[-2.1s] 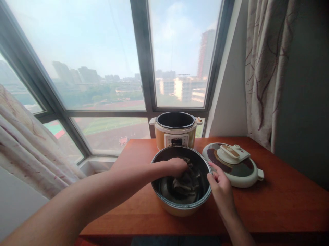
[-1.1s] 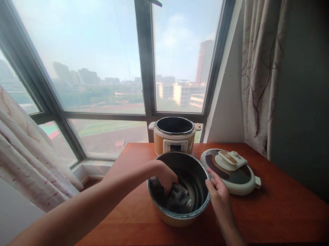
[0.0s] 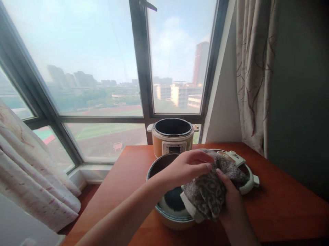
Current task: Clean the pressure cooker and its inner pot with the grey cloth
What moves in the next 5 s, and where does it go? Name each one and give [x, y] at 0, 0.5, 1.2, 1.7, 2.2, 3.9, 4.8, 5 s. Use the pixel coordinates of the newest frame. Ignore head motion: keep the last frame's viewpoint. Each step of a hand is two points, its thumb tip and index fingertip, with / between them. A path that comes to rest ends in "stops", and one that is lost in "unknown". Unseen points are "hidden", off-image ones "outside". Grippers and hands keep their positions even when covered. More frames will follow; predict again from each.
gold inner pot: [172, 195] [178, 189] [163, 184] [163, 182] [165, 184] hidden [156, 183] [157, 182]
grey cloth: [211, 186] [233, 175] [236, 176] [217, 173] [190, 157] [142, 146] [167, 180] [176, 191]
left hand: [215, 169]/[217, 165] [187, 230]/[181, 222] [170, 205]/[167, 217] [158, 198]/[161, 201] [159, 200]/[161, 198] unknown
right hand: [216, 168]/[209, 162] [265, 176]/[247, 166] [241, 173]/[243, 166] [216, 172]/[219, 162] [185, 160]/[182, 154] [143, 151]/[147, 154] [170, 206]/[163, 179] [175, 210]/[174, 187]

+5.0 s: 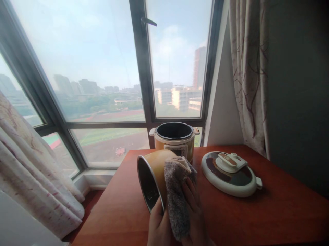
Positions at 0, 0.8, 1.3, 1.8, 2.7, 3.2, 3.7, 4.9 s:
gold inner pot: [160, 183] [160, 188] [157, 184] [159, 181] [156, 189] [158, 188] [152, 183] [162, 189]
grey cloth: [178, 193] [151, 151] [165, 171] [180, 190] [167, 168] [165, 158] [165, 173] [158, 156]
left hand: [174, 201]/[176, 196] [177, 206]/[179, 203] [170, 196]/[171, 190] [162, 177]/[166, 171] [160, 178]/[164, 168] [176, 223]/[178, 205] [163, 208]/[164, 200] [157, 195]/[162, 191]
right hand: [178, 211]/[176, 188] [151, 157]/[150, 155] [168, 195]/[158, 169] [176, 203]/[184, 185] [164, 189]/[156, 164] [160, 175]/[155, 154] [163, 197]/[155, 173] [159, 165]/[151, 153]

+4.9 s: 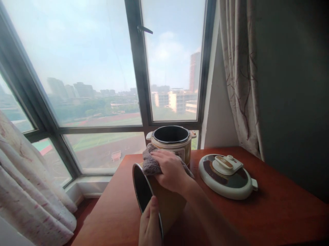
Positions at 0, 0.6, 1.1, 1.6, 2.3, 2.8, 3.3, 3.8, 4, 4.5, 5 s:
gold inner pot: [159, 195] [155, 186] [154, 179] [151, 179] [154, 181] [151, 185] [159, 196] [156, 196] [155, 191] [155, 181] [153, 181]
grey cloth: [155, 161] [165, 184] [164, 183] [160, 167] [166, 201] [165, 185] [161, 173] [159, 166] [160, 171] [166, 195] [166, 177]
left hand: [155, 201]/[160, 197] [147, 170]/[156, 166] [147, 192]/[153, 189] [156, 204]/[161, 199] [145, 174]/[152, 170] [147, 188]/[156, 184] [148, 214]/[153, 210] [150, 197]/[157, 192] [150, 191]/[155, 185] [146, 175]/[158, 171] [155, 216]/[155, 208]
right hand: [156, 171]/[149, 158] [160, 213]/[154, 184] [159, 209]/[156, 183] [155, 183]/[151, 162] [164, 224]/[156, 206] [164, 205]/[155, 182] [154, 163]/[147, 162] [153, 170]/[147, 156] [161, 185]/[149, 165] [170, 221]/[161, 200] [169, 189]/[165, 170]

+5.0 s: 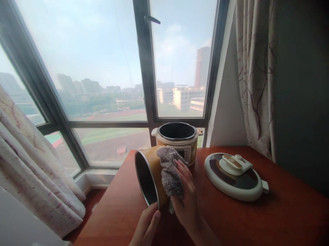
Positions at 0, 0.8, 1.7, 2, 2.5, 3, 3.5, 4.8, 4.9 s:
gold inner pot: [158, 177] [158, 176] [161, 183] [162, 186] [157, 180] [154, 176] [154, 179] [160, 195] [159, 192]
grey cloth: [172, 174] [172, 194] [168, 161] [169, 169] [174, 200] [171, 186] [168, 172] [169, 161] [169, 163]
left hand: [161, 212]/[160, 204] [161, 189]/[166, 188] unknown
right hand: [175, 186]/[172, 167] [173, 218]/[170, 196] [167, 170]/[161, 151] [170, 193]/[162, 167] [176, 218]/[176, 200] unknown

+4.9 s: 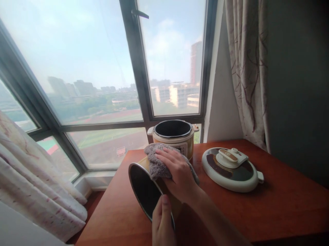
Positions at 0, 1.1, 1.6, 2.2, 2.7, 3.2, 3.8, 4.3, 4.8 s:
gold inner pot: [156, 191] [154, 178] [150, 178] [153, 179] [157, 178] [157, 175] [158, 189] [159, 188] hidden
grey cloth: [164, 162] [179, 187] [174, 167] [165, 162] [170, 169] [176, 183] [171, 170] [170, 173] [169, 172]
left hand: [164, 195]/[167, 192] [153, 169]/[158, 162] [178, 208]/[175, 188] [174, 205]/[172, 186] [169, 194]/[163, 175] [167, 189]/[163, 173] [166, 203]/[169, 189] [159, 200]/[160, 185] unknown
right hand: [163, 174]/[153, 156] [175, 199]/[183, 179] [171, 164]/[171, 150] [162, 178]/[158, 159] [170, 193]/[164, 174] [176, 208]/[171, 188] [166, 172]/[155, 156] [172, 198]/[156, 180] [172, 194]/[158, 175]

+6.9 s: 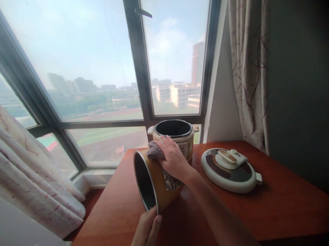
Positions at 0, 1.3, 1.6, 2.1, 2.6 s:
gold inner pot: [159, 181] [143, 190] [145, 191] [148, 194] [151, 197]
grey cloth: [162, 159] [175, 192] [182, 185] [178, 170] [167, 164]
left hand: [162, 218]/[161, 206] [119, 200]/[122, 184] [117, 204]/[119, 188] unknown
right hand: [160, 157]/[155, 143] [171, 214]/[178, 193] [182, 180]/[179, 174] [175, 157]/[171, 153] [167, 183]/[163, 161]

